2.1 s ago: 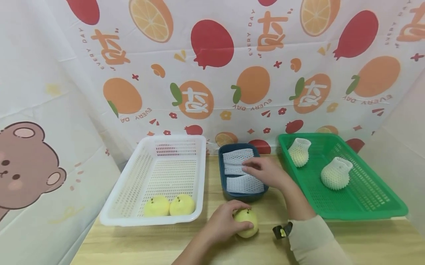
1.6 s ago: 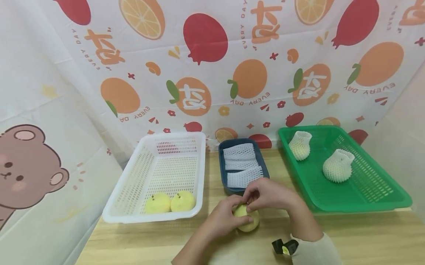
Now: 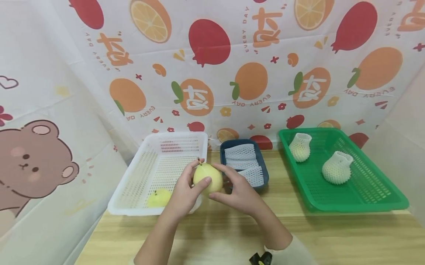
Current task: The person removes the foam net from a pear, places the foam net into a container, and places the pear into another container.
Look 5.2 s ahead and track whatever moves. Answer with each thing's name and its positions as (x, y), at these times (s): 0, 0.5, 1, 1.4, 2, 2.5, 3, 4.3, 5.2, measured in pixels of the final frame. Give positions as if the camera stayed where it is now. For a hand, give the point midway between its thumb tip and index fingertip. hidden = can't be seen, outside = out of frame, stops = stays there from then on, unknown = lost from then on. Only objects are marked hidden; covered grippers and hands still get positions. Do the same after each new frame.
yellow pear: (208, 179) (174, 174) (153, 175) (153, 185) (152, 187) stops
left hand: (195, 169) (163, 167) (143, 173) (143, 181) (140, 180) (142, 171) (178, 175) (308, 204) (304, 204)
right hand: (198, 180) (165, 179) (164, 196) (164, 196) (165, 197) (167, 192) (204, 180) (330, 155) (322, 149)

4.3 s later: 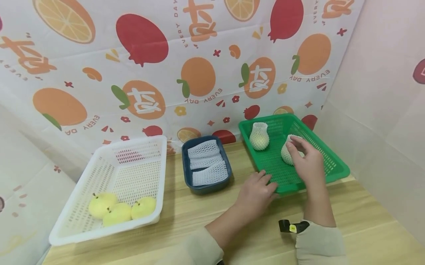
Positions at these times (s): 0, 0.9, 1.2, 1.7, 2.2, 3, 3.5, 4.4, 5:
yellow pear: (290, 153) (290, 153) (290, 154) (289, 152) (263, 162) (216, 215) (210, 214) stops
white foam net: (292, 149) (292, 149) (291, 152) (290, 150) (264, 159) (216, 212) (209, 210) stops
left hand: (267, 190) (263, 190) (265, 192) (262, 190) (236, 186) (204, 200) (199, 203) stops
right hand: (280, 140) (276, 135) (279, 143) (280, 140) (256, 153) (203, 205) (191, 201) (203, 203) (196, 204)

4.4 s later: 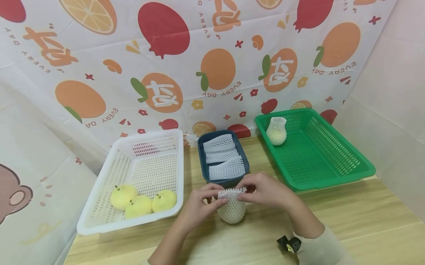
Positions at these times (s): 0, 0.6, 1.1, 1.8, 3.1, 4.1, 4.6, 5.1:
white foam net: (232, 205) (231, 204) (230, 202) (229, 193) (226, 189) (224, 168) (221, 155) (218, 159)
left hand: (217, 200) (219, 200) (217, 199) (217, 197) (218, 194) (200, 168) (194, 160) (215, 171)
right hand: (225, 198) (218, 198) (217, 203) (218, 195) (214, 197) (229, 166) (223, 153) (216, 158)

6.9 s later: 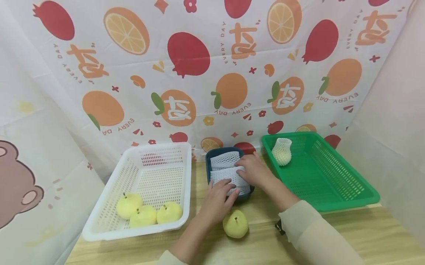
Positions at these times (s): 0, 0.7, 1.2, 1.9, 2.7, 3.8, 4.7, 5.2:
yellow pear: (235, 224) (235, 225) (235, 223) (231, 214) (209, 193) (188, 186) (167, 183) (166, 189)
left hand: (226, 190) (223, 204) (222, 205) (224, 207) (199, 183) (186, 182) (161, 177) (160, 185)
right hand: (225, 170) (225, 222) (218, 216) (218, 203) (195, 195) (178, 191) (172, 205) (171, 208)

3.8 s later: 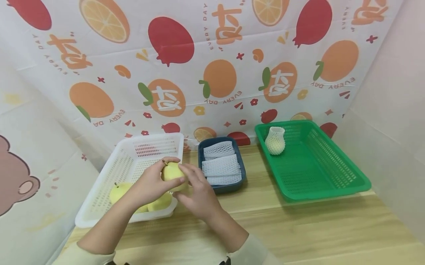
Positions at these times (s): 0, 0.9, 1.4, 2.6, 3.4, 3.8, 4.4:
yellow pear: (174, 176) (155, 173) (156, 178) (155, 187) (154, 187) (152, 186) (150, 186)
left hand: (172, 171) (149, 167) (150, 175) (147, 182) (147, 182) (158, 176) (219, 193)
right hand: (164, 181) (159, 194) (158, 196) (164, 194) (226, 134) (254, 129) (263, 131)

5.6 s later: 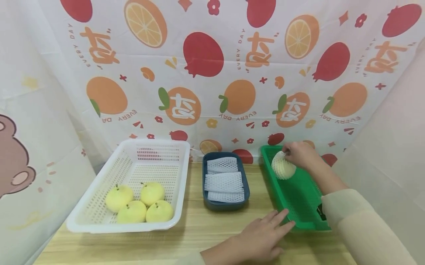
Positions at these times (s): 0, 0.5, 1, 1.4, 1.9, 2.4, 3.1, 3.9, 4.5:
pear in white foam net: (284, 165) (277, 192) (244, 221) (231, 232) stops
left hand: (281, 239) (253, 228) (224, 229) (217, 222) (213, 220) (214, 218) (217, 217) (219, 216) (218, 223)
right hand: (275, 156) (268, 181) (235, 209) (219, 218) (222, 223) (223, 220) stops

